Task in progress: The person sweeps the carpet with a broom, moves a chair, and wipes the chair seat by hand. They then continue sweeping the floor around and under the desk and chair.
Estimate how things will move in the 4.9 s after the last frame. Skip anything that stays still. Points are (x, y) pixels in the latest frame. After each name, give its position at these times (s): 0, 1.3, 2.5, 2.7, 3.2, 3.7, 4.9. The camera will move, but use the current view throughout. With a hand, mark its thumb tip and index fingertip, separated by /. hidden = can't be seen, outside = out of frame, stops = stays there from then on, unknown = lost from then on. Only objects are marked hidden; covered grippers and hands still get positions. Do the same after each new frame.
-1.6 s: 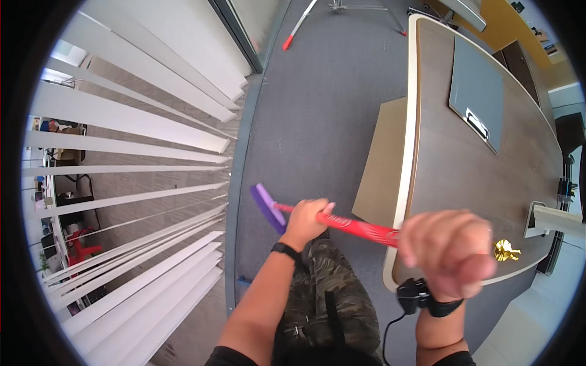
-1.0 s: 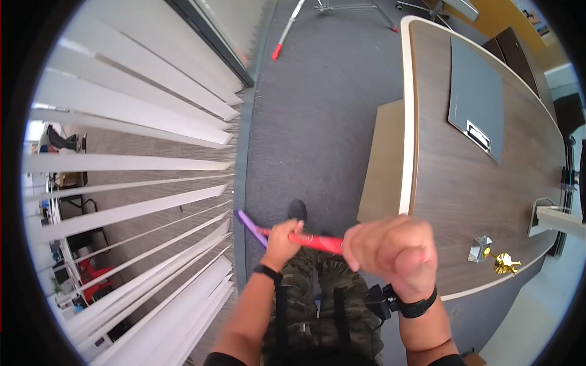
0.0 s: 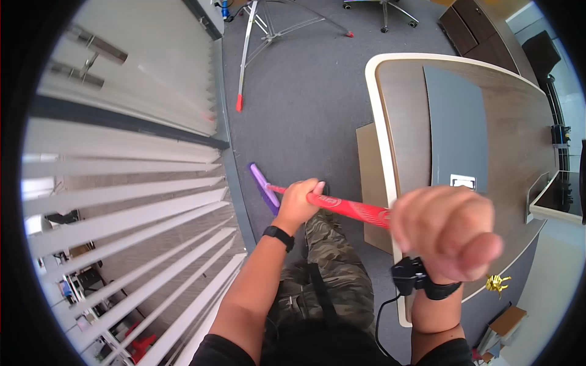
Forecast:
broom with red handle and purple head: (320, 200) (345, 72) (327, 14) outside outside outside outside
left hand: (323, 184)/(312, 194) (334, 104)/(323, 109) (336, 59)/(325, 61) (346, 31)/(333, 33) (350, 30)/(339, 33) (328, 28)/(319, 29) (411, 13)/(403, 10)
right hand: (506, 246)/(446, 257) (464, 36)/(456, 70) outside unknown

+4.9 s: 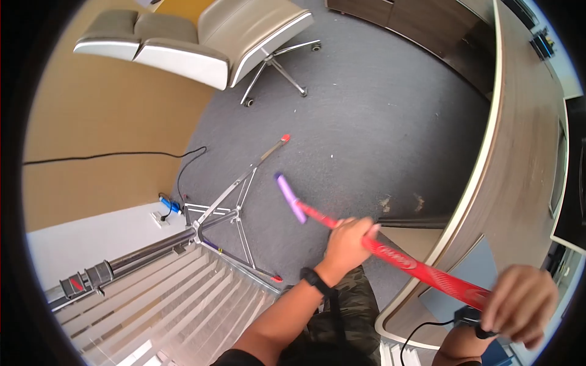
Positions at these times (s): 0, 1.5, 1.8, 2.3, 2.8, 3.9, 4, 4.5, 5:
broom with red handle and purple head: (374, 245) (264, 80) (305, 77) (387, 41) (409, 38) (360, 78) (358, 93) (347, 171) (372, 135)
left hand: (377, 227)/(365, 234) (298, 106)/(284, 111) (312, 118)/(305, 114) (380, 93)/(373, 91) (406, 83)/(394, 78) (357, 6)/(337, 21) (361, 13)/(340, 27) (379, 112)/(358, 108) (410, 11)/(371, 22)

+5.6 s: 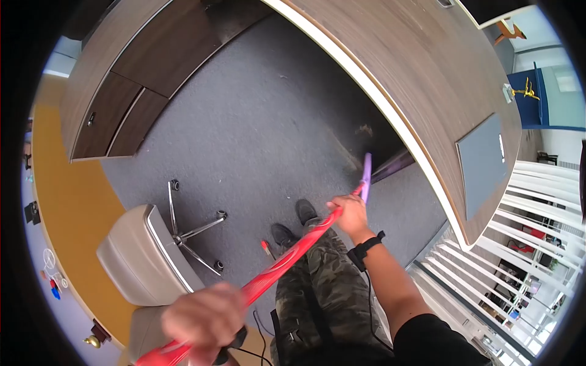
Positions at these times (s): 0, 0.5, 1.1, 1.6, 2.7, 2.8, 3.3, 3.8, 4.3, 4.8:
broom with red handle and purple head: (311, 238) (296, 225) (284, 199) (263, 206) (323, 205) (299, 201) (304, 196) (310, 190) (290, 186) (300, 200)
left hand: outside/(209, 344) outside/(179, 341) (143, 345)/(167, 336) (188, 301)/(201, 305) (293, 279)/(280, 269) (271, 273)/(260, 274) (275, 265)/(266, 267) (300, 269)/(285, 265) (240, 270)/(237, 282) (238, 282)/(241, 286)
right hand: (329, 206)/(331, 207) (314, 202)/(317, 203) (309, 169)/(313, 169) (275, 184)/(284, 184) (333, 177)/(339, 179) (311, 172)/(317, 173) (317, 172)/(322, 172) (319, 161)/(323, 161) (301, 168)/(306, 170) (318, 174)/(321, 174)

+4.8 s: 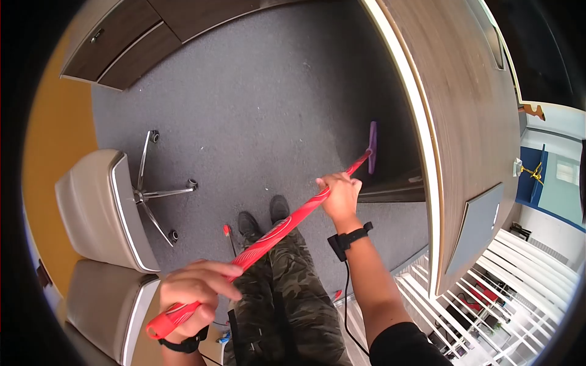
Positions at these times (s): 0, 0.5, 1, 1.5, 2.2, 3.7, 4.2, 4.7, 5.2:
broom with red handle and purple head: (302, 212) (259, 216) (312, 216) (326, 194) (221, 212) (144, 282) (160, 279) (177, 317) (161, 339)
left hand: (219, 315)/(214, 308) outside/(144, 359) (274, 288)/(265, 279) (274, 244)/(274, 242) outside/(152, 362) unknown
right hand: (319, 182)/(322, 184) (274, 187)/(275, 186) (329, 187)/(330, 183) (347, 179)/(353, 172) (225, 192)/(243, 195) (158, 236)/(174, 239) (177, 220)/(187, 223) (187, 256)/(200, 262) (160, 260)/(175, 267)

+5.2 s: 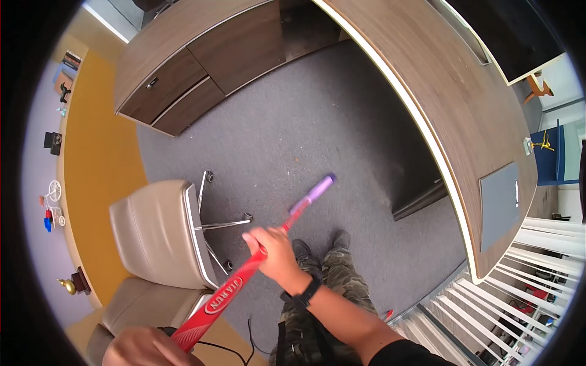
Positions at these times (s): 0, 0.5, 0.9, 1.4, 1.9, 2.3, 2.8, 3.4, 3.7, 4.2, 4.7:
broom with red handle and purple head: (255, 262) (251, 227) (324, 213) (283, 93) (344, 119) (236, 93) (296, 100) (299, 91) (306, 90) (233, 97) (315, 60)
right hand: (245, 237)/(257, 244) (236, 209)/(247, 214) (328, 195)/(336, 196) (275, 125)/(277, 122) (357, 132)/(360, 133) (244, 124)/(241, 120) (315, 117)/(314, 114) (320, 108)/(318, 105) (324, 92)/(327, 90) (247, 120)/(249, 116) (323, 68)/(329, 59)

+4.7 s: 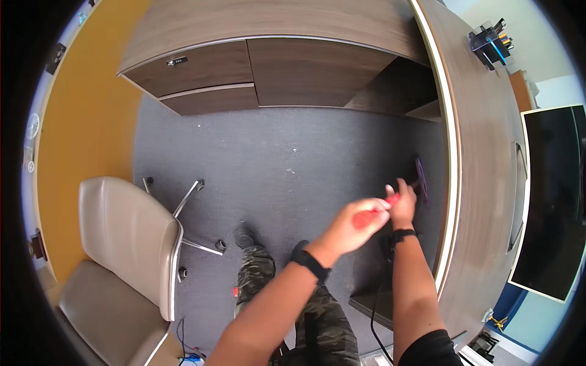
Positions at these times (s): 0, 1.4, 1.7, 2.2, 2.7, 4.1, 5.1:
broom with red handle and purple head: (392, 199) outside (346, 338) (421, 288) (411, 288) (401, 346) (382, 364)
beige leather office chair: (124, 265) (124, 265) (124, 265) (124, 265) (124, 265) (114, 273) (114, 275)
right hand: (388, 188)/(399, 179) (202, 354)/(209, 348) (328, 321)/(335, 315) (414, 279)/(407, 281) (398, 283)/(397, 284) (384, 347)/(388, 339) (367, 365)/(373, 358)

